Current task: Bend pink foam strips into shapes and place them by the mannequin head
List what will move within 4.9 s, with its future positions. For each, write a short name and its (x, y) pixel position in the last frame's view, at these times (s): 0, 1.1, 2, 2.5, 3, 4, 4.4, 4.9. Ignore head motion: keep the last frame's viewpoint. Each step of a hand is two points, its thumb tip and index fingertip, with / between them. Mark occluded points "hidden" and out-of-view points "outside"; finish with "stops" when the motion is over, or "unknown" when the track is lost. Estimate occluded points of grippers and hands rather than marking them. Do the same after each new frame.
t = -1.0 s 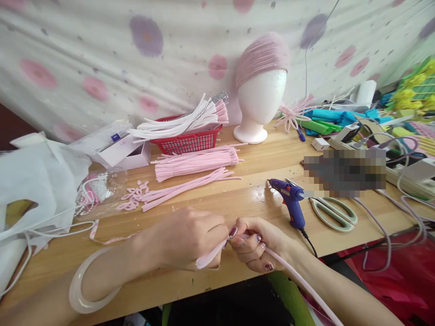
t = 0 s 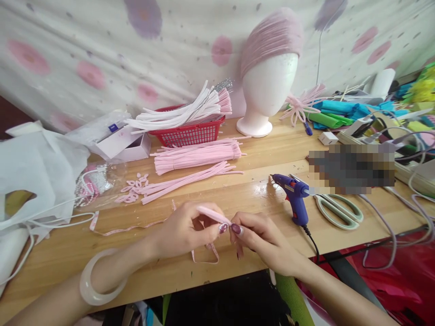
pink fuzzy strip: (231, 225) (219, 258) (218, 248) (213, 256) (210, 258) (206, 249) (208, 238) (219, 223)
left hand: (224, 231)/(224, 234) (210, 236)/(209, 252) (209, 228)/(212, 250) (195, 225)/(202, 240) (188, 220)/(186, 234) (190, 213)/(198, 222) (192, 241)/(201, 238) (195, 251)/(207, 247)
right hand: (232, 226)/(235, 246) (216, 257)/(213, 284) (207, 250)/(219, 283) (205, 256)/(212, 282) (209, 257)/(202, 277) (200, 247)/(196, 264) (206, 235)/(197, 239) (225, 224)/(213, 220)

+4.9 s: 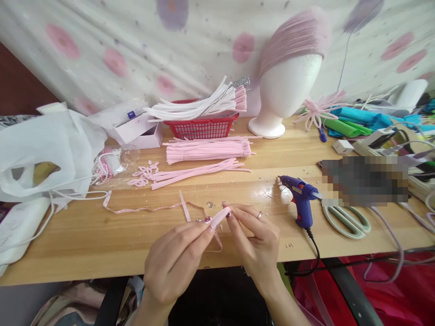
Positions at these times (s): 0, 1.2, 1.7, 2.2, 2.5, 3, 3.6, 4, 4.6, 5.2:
pink fuzzy strip: (226, 212) (238, 199) (241, 193) stops
pink fuzzy strip: hidden hidden (196, 171) (197, 171) (217, 171) (250, 227) (248, 237) (234, 244) (224, 255) (224, 252)
left hand: (200, 234)/(213, 231) (205, 217)/(210, 211) (165, 172)/(173, 171) (161, 159)/(166, 157) (169, 193)/(184, 179) (172, 220)/(173, 223) (189, 205)/(186, 196) (208, 204)/(211, 203) (204, 211)/(219, 208) (203, 211)/(215, 209)
right hand: (231, 214)/(220, 208) (242, 197)/(237, 203) (250, 177)/(255, 166) (264, 189)/(264, 179) (253, 223)/(255, 201) (246, 226)/(240, 234) (242, 222)/(235, 233) (227, 229)/(228, 257) (216, 235)/(226, 266) (217, 234)/(225, 262)

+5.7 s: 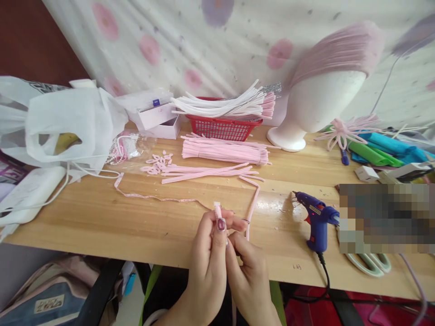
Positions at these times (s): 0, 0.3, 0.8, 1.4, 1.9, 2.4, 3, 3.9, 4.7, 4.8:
pink fuzzy strip: (229, 263) (227, 264) (224, 262) (226, 253) (231, 259) (231, 259) (218, 257) (224, 239) (234, 242) (240, 239)
pink measuring tape: (198, 201) (199, 202) (193, 201) (184, 201) (187, 203) (178, 203) (182, 203) (183, 199) stops
left hand: (221, 217)/(232, 222) (218, 217)/(230, 228) (210, 206)/(215, 217) (200, 201)/(207, 210) (214, 204)/(215, 201) (213, 208)/(210, 206) (212, 204)/(212, 206) (221, 192)/(221, 191) (225, 195)/(223, 193) (225, 196)/(223, 194)
right hand: (225, 239)/(230, 267) (223, 244)/(219, 260) (227, 237)/(222, 246) (220, 235)/(208, 241) (223, 231)/(215, 244) (221, 237)/(218, 248) (221, 239)/(209, 258) (227, 227)/(214, 233) (233, 227)/(227, 237) (235, 228)/(229, 237)

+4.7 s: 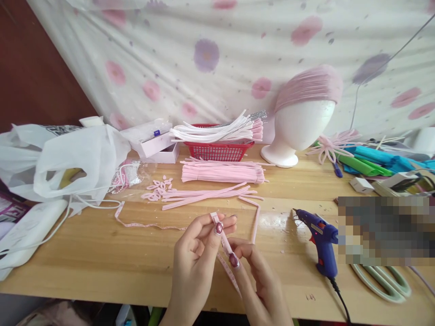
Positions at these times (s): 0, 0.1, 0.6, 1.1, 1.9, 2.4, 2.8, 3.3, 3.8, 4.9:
pink fuzzy strip: (238, 273) (244, 269) (248, 279) (240, 281) (239, 279) (239, 272) (241, 273) (242, 275) (241, 275) (245, 269)
right hand: (235, 256)/(230, 267) (238, 257)/(232, 267) (239, 254)/(233, 272) (236, 261)/(231, 250) (231, 249)/(221, 256) (232, 252)/(220, 259) (233, 254)/(222, 259) (233, 254)/(221, 261) (232, 254)/(222, 264) (237, 248)/(226, 260)

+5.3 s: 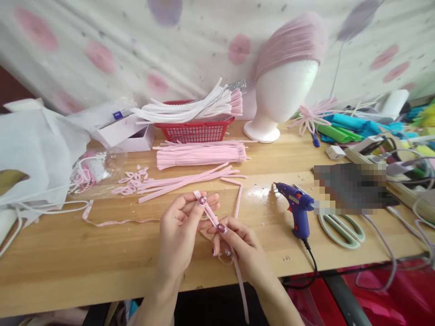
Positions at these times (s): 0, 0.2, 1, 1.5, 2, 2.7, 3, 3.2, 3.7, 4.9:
pink fuzzy strip: (230, 248) (230, 247) (232, 244) (230, 242) (232, 246) (232, 246) (232, 246) (231, 247) (230, 246) (239, 228)
pink measuring tape: (160, 221) (162, 222) (175, 218) (176, 218) (174, 218) (166, 221) (164, 221) (161, 221) (160, 220) (209, 229)
left hand: (209, 196)/(205, 196) (209, 198)/(204, 198) (219, 209)/(196, 190) (218, 210)/(212, 209) (209, 208)/(207, 207) (209, 206)/(195, 191) (209, 205)/(195, 191) (205, 200)/(193, 190) (208, 204)/(198, 193) (204, 222)/(197, 213)
right hand: (219, 224)/(213, 237) (219, 221)/(213, 236) (223, 217)/(220, 236) (223, 217)/(218, 235) (223, 218)/(212, 231) (224, 220)/(214, 232) (222, 222)/(212, 234) (222, 222)/(211, 235) (220, 221)/(211, 234) (232, 213)/(224, 219)

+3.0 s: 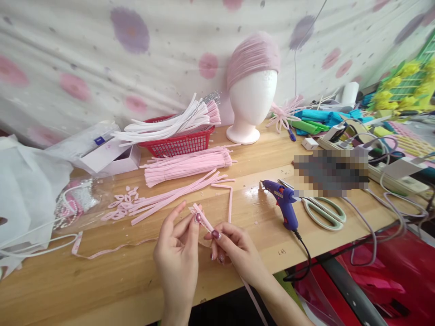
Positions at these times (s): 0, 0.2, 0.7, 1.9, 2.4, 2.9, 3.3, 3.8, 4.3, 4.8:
pink fuzzy strip: (226, 251) (226, 251) (224, 251) (231, 231) (232, 229) (232, 229) (223, 231) (211, 237) (203, 236) (201, 238)
pink measuring tape: (156, 240) (153, 240) (152, 240) (204, 238) (184, 234) (182, 233) (168, 237) (150, 241) stops
left hand: (199, 215)/(185, 204) (194, 211)/(183, 202) (197, 215)/(188, 205) (197, 232)/(188, 225) (218, 243)/(194, 250) (219, 237)/(207, 235) (206, 222)/(201, 216) (182, 216)/(183, 219) (192, 232)/(193, 223) (196, 236)/(198, 234)
right hand: (214, 229)/(207, 243) (214, 229)/(206, 243) (211, 229)/(207, 243) (224, 218)/(217, 226) (228, 216)/(220, 214) (225, 211)/(225, 200) (219, 222)/(218, 193) (211, 237)/(195, 214) (205, 235)/(198, 234) (202, 239)/(202, 242)

